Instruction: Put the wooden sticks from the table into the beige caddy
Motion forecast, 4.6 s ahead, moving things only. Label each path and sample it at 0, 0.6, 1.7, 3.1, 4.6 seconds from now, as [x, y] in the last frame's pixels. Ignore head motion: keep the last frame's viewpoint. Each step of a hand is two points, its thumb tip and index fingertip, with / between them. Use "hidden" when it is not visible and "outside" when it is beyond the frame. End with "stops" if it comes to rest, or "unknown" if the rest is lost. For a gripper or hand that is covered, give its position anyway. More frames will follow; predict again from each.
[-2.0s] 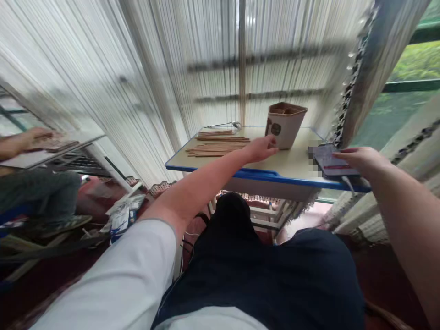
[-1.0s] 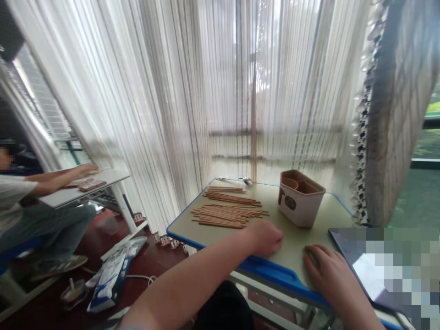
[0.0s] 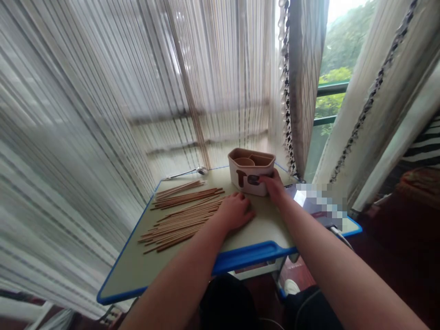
left hand: [254, 213]/[248, 205] [230, 180]/[221, 172] [228, 200]/[230, 198] [238, 191]/[240, 189] [234, 186]/[235, 183]
right hand: [261, 177]/[265, 171] [264, 179]/[260, 174] [259, 178]/[267, 166] [265, 175]/[267, 167] [233, 196]/[227, 193]

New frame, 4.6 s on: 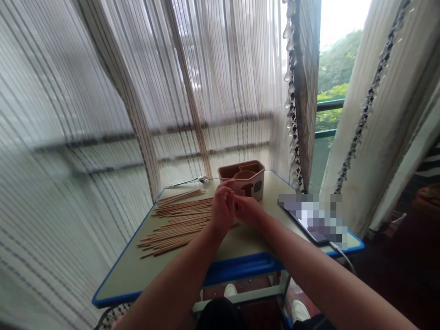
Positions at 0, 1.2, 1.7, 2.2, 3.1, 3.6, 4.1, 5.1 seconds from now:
wooden stick: [223, 181] [263, 171] [262, 175] [258, 187] [254, 186] [259, 196] [259, 187] [247, 192]
left hand: [231, 194]/[232, 192] [232, 191]/[229, 180] [226, 190]/[224, 187] [225, 190]/[224, 188] [225, 189]/[225, 187] [225, 190]/[225, 186] [228, 193]/[228, 190] [228, 192]/[229, 189]
right hand: [231, 205]/[226, 201] [259, 182]/[255, 187] [256, 183]/[254, 190] [255, 187]/[261, 197] [245, 201]/[250, 178] [251, 193]/[245, 187] [252, 189]/[247, 187] [241, 193]/[234, 184]

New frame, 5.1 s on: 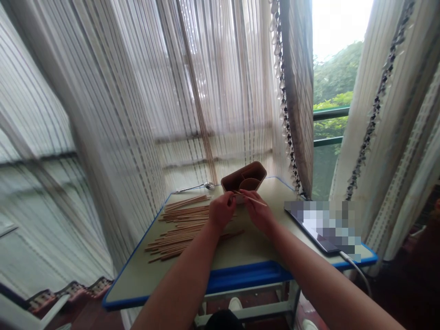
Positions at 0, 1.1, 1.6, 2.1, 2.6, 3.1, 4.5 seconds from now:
beige caddy: [244, 181] [244, 182] [241, 183] [241, 188] [240, 190] [248, 189] [249, 188]
wooden stick: [252, 199] [237, 193] [252, 182] hidden hidden hidden [243, 202]
left hand: [233, 199]/[234, 196] [235, 198]/[236, 196] [229, 197]/[231, 195] [221, 196]/[227, 194] [218, 195]/[222, 197] [228, 199]/[229, 190] [223, 199]/[224, 200]
right hand: [246, 199]/[239, 191] [249, 201]/[241, 189] [250, 198]/[256, 183] [245, 199]/[268, 179] [247, 200]/[264, 178] [256, 196]/[272, 178] [256, 199]/[258, 204]

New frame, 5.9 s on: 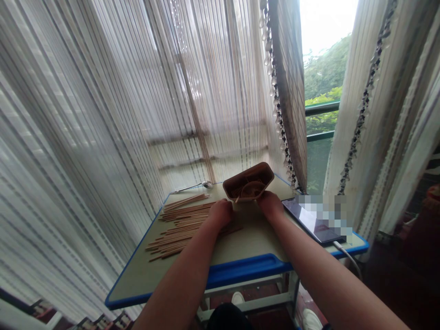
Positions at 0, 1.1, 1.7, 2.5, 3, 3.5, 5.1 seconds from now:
wooden stick: hidden [223, 239] [225, 242] [229, 207] [218, 184] [234, 196] [221, 186]
left hand: [231, 211]/[232, 212] [246, 223]/[239, 218] [222, 225]/[231, 222] [236, 215]/[236, 212] [226, 187]/[224, 183] [239, 197]/[240, 194] [227, 192]/[233, 188]

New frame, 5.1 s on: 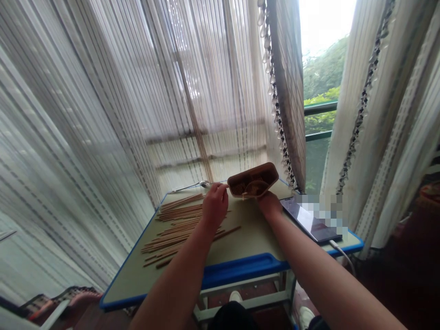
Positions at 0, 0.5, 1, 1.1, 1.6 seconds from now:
wooden stick: [219, 185] [218, 192] [217, 194] [223, 187] [227, 191]
left hand: [225, 191]/[230, 188] [206, 189]/[206, 183] [212, 186]/[212, 183] [224, 190]/[225, 186] [195, 187]/[197, 185]

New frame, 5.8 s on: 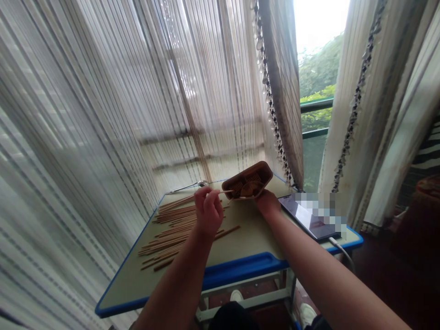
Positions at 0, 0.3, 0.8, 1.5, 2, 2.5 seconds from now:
wooden stick: [217, 192] [230, 193] hidden hidden hidden hidden
left hand: [216, 194]/[219, 190] [230, 194]/[233, 190] [214, 189]/[217, 191] [222, 210]/[224, 213] [220, 190]/[222, 193] [220, 193]/[223, 195]

